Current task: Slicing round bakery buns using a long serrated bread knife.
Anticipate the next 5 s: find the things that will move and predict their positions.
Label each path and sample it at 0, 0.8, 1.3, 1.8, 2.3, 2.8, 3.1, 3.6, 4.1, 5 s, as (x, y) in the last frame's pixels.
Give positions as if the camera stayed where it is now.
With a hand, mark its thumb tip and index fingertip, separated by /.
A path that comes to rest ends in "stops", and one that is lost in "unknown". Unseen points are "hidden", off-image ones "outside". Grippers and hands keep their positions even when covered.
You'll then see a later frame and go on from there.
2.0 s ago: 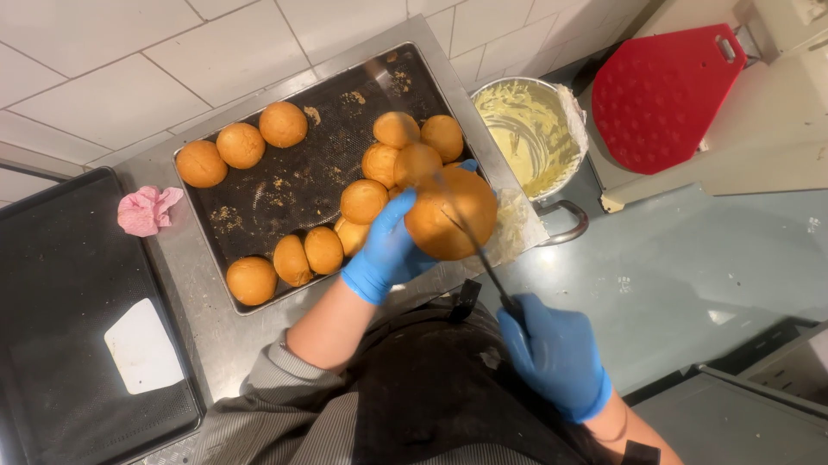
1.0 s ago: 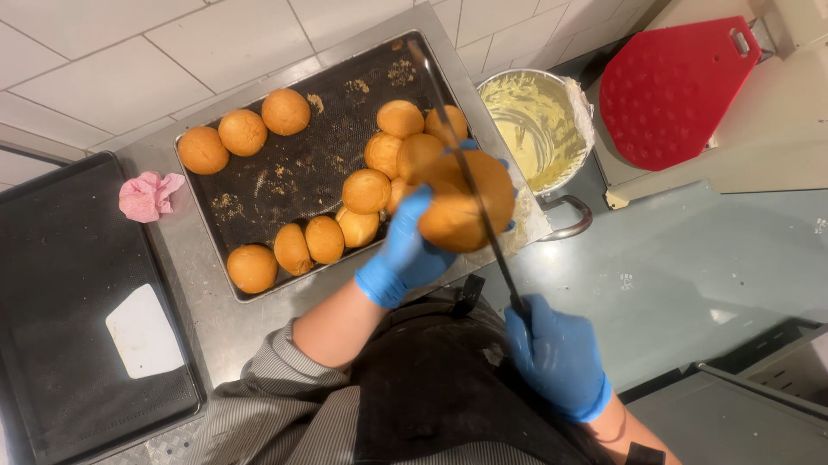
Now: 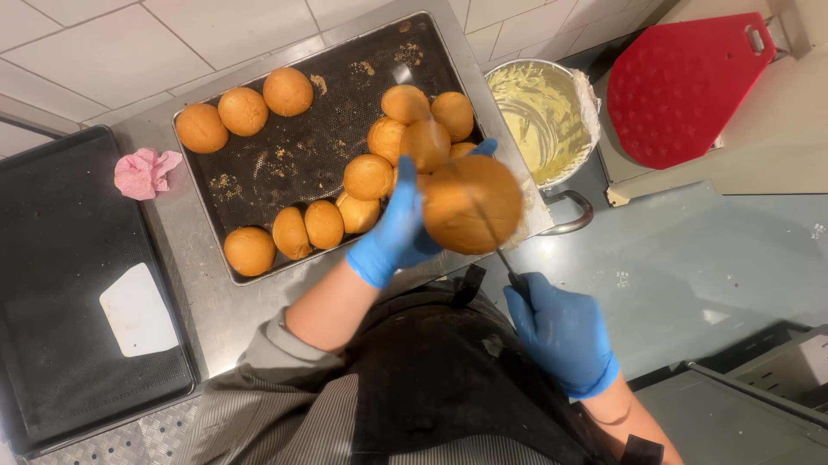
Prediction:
long serrated bread knife: (475, 204) (487, 151) (487, 141) (462, 140) (479, 123) (529, 121) (533, 112) (567, 132) (573, 145) (484, 169)
round golden bun: (472, 204) (473, 193) (492, 198) (474, 187) (387, 112) (345, 69) (323, 77) stops
round golden bun: (405, 105) (405, 105) (405, 105) (405, 105) (405, 105) (405, 105) (404, 93) (347, 51) (397, 120) (477, 168)
left hand: (401, 154)/(483, 150) (434, 175)/(466, 142) (451, 187)/(486, 149) (426, 173)/(474, 135) (369, 107)/(365, 95) (361, 83)/(350, 45) (415, 95)/(391, 67) (366, 88)/(366, 58) (329, 103)/(413, 79) (439, 154)/(493, 137)
right hand: (508, 293)/(515, 287) (503, 290)/(503, 278) (497, 285)/(502, 277) (487, 278)/(492, 273) (492, 239)/(499, 230) (523, 217)/(527, 217) (529, 213)/(537, 213) (550, 242)/(554, 241) (556, 276)/(555, 267) (512, 305)/(515, 296)

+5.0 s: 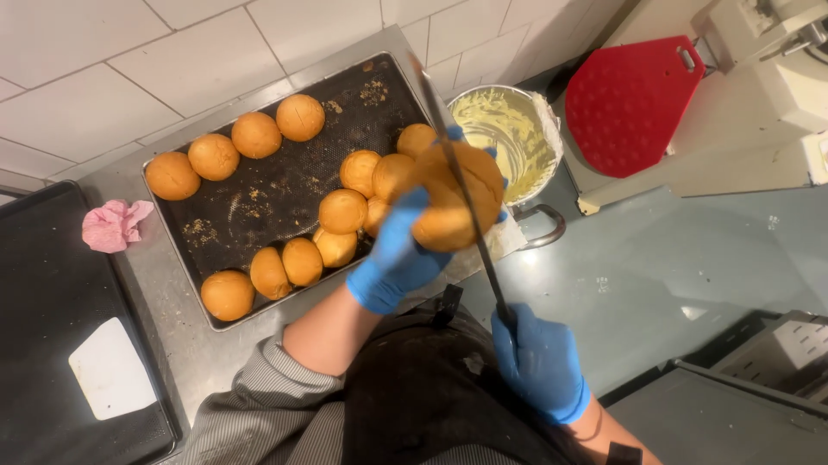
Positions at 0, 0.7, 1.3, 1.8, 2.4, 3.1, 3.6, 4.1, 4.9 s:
long serrated bread knife: (462, 194) (470, 166) (461, 175) (467, 173) (447, 198) (455, 207) (471, 168) (470, 170) (471, 207)
round golden bun: (455, 196) (484, 232) (451, 217) (465, 228) (441, 203) (461, 219) (452, 204) (465, 207) (477, 222)
left hand: (418, 184)/(468, 164) (453, 229)/(490, 207) (404, 192)/(459, 185) (425, 210)/(467, 187) (410, 187)/(447, 158) (395, 182)/(465, 181) (411, 183)/(456, 156) (434, 198)/(468, 167) (447, 202)/(494, 188)

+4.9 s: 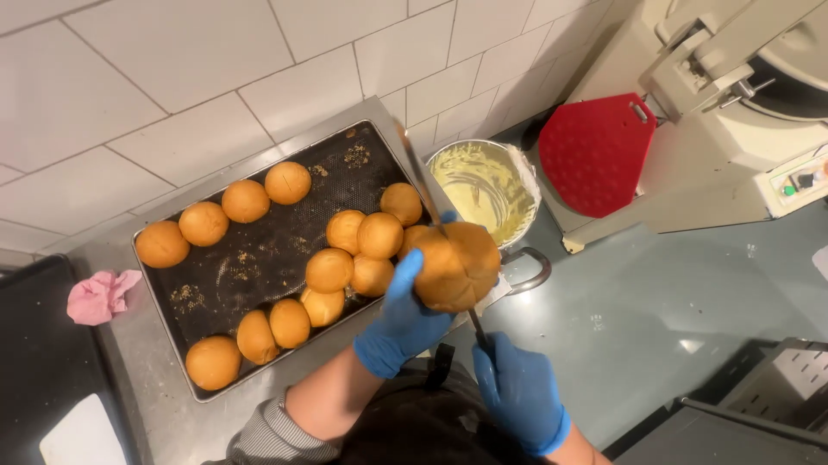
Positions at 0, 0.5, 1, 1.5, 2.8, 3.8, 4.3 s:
long serrated bread knife: (449, 252) (447, 249) (489, 217) (505, 209) (493, 210) (478, 227) (469, 220)
round golden bun: (455, 266) (418, 222) (341, 147) (316, 147) stops
round golden bun: (380, 235) (380, 235) (380, 235) (376, 214) (453, 257) (468, 266) (474, 277)
left hand: (422, 252)/(465, 234) (398, 218)/(404, 201) (352, 155)/(343, 122) (384, 233)/(388, 184) (434, 239)/(463, 206) (446, 266)/(487, 234) (445, 274)/(491, 227)
right hand: (478, 351)/(483, 345) (463, 313)/(470, 310) (496, 300)/(505, 299) (504, 292)/(512, 293) (512, 348)/(507, 341) (499, 359)/(501, 355) (485, 350)/(489, 347)

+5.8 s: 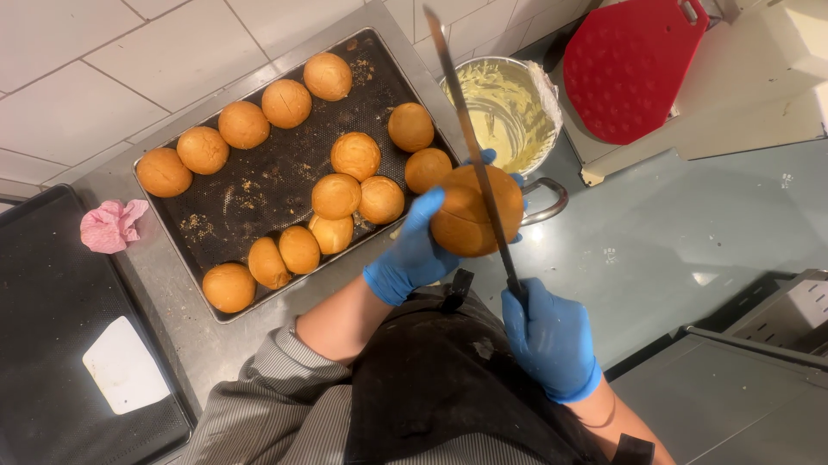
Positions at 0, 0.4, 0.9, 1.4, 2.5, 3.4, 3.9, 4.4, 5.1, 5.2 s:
long serrated bread knife: (476, 158) (481, 171) (466, 158) (441, 181) (483, 155) (432, 171) (437, 156) (440, 149) (565, 124) (605, 132)
round golden bun: (476, 211) (477, 208) (480, 213) (456, 208) (479, 210) (432, 207) (206, 219) (173, 212) stops
round golden bun: (335, 195) (335, 195) (335, 195) (335, 195) (335, 195) (335, 195) (335, 195) (335, 195) (477, 215) (482, 219)
left hand: (440, 188)/(491, 159) (446, 196)/(487, 176) (443, 192)/(493, 159) (422, 170)/(478, 165) (450, 201)/(488, 166) (428, 209)/(430, 185) (197, 218)/(189, 210) (257, 206)/(212, 177) (475, 260)/(474, 182) (486, 269)/(466, 174)
right hand: (505, 297)/(514, 296) (506, 304)/(514, 300) (494, 289)/(502, 288) (506, 293)/(514, 285) (501, 297)/(504, 294) (473, 281)/(473, 284) (478, 263)/(480, 263) (478, 254)/(488, 264) (517, 222)/(516, 217) (530, 222)/(531, 222)

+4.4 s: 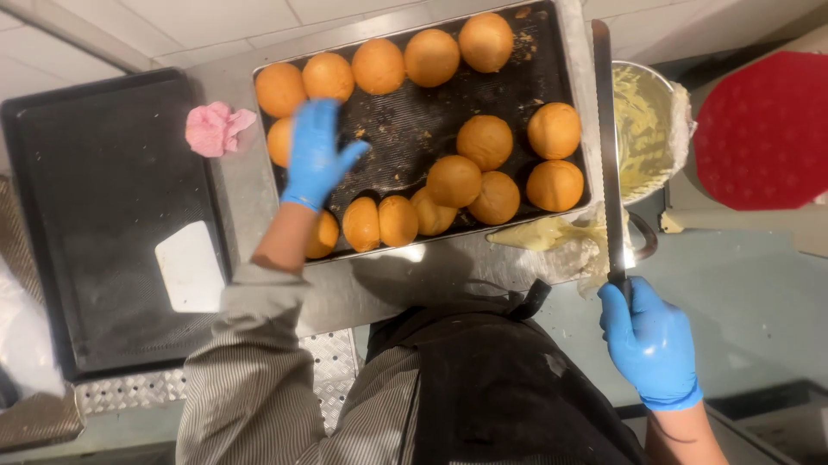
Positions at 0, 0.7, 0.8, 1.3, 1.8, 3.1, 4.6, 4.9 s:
long serrated bread knife: (609, 161) (797, 193) outside (744, 211) (700, 188) (675, 183) (680, 189) (644, 214)
round golden bun: (454, 181) (635, 255) (647, 265) (639, 248) (677, 252) (679, 273) (658, 259) (649, 244)
left hand: (367, 147)/(336, 101) (618, 304)/(680, 230) (648, 327)/(689, 224) (619, 217)/(678, 196) (674, 241)/(721, 189) (673, 261)/(707, 216) (639, 233)/(698, 223) (627, 228)/(689, 203)
right hand: (607, 290)/(611, 303) (673, 276)/(672, 270) (689, 281)/(688, 281) (673, 343)/(661, 333) (637, 356)/(640, 349) (615, 332)/(619, 331) (628, 351)/(631, 352) (614, 355)/(622, 358)

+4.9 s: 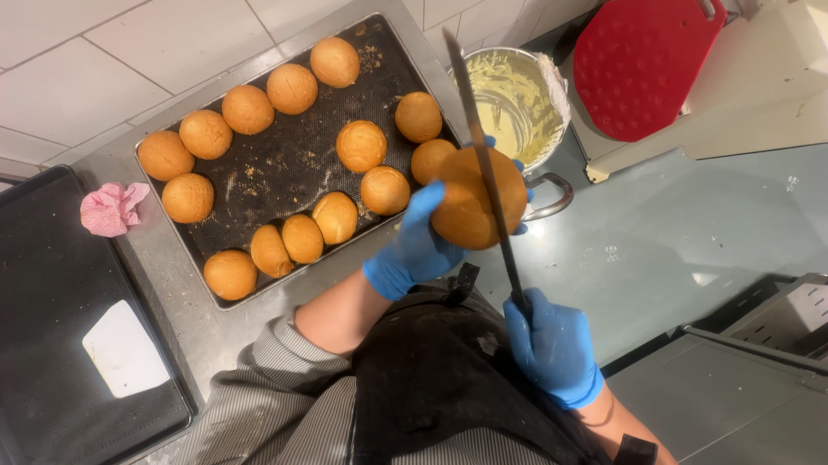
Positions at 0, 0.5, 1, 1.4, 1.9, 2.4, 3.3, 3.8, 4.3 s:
long serrated bread knife: (488, 174) (482, 167) (467, 149) (473, 182) (493, 145) (501, 137) (479, 135) (429, 169) (458, 139)
round golden bun: (477, 196) (485, 201) (482, 201) (458, 196) (470, 187) (486, 202) (485, 200) (397, 174) (237, 179)
left hand: (439, 188)/(496, 153) (445, 187)/(500, 155) (434, 186)/(489, 145) (435, 161)/(484, 155) (433, 172)/(482, 130) (447, 182)/(495, 153) (444, 178)/(495, 154) (381, 176)/(393, 156) (269, 193)/(234, 160)
right hand: (507, 303)/(516, 303) (500, 300)/(505, 298) (494, 293)/(502, 293) (517, 292)/(523, 287) (508, 293)/(506, 287) (507, 290)/(505, 284) (494, 281)/(498, 276) (471, 265)/(478, 261) (486, 249)/(493, 251)

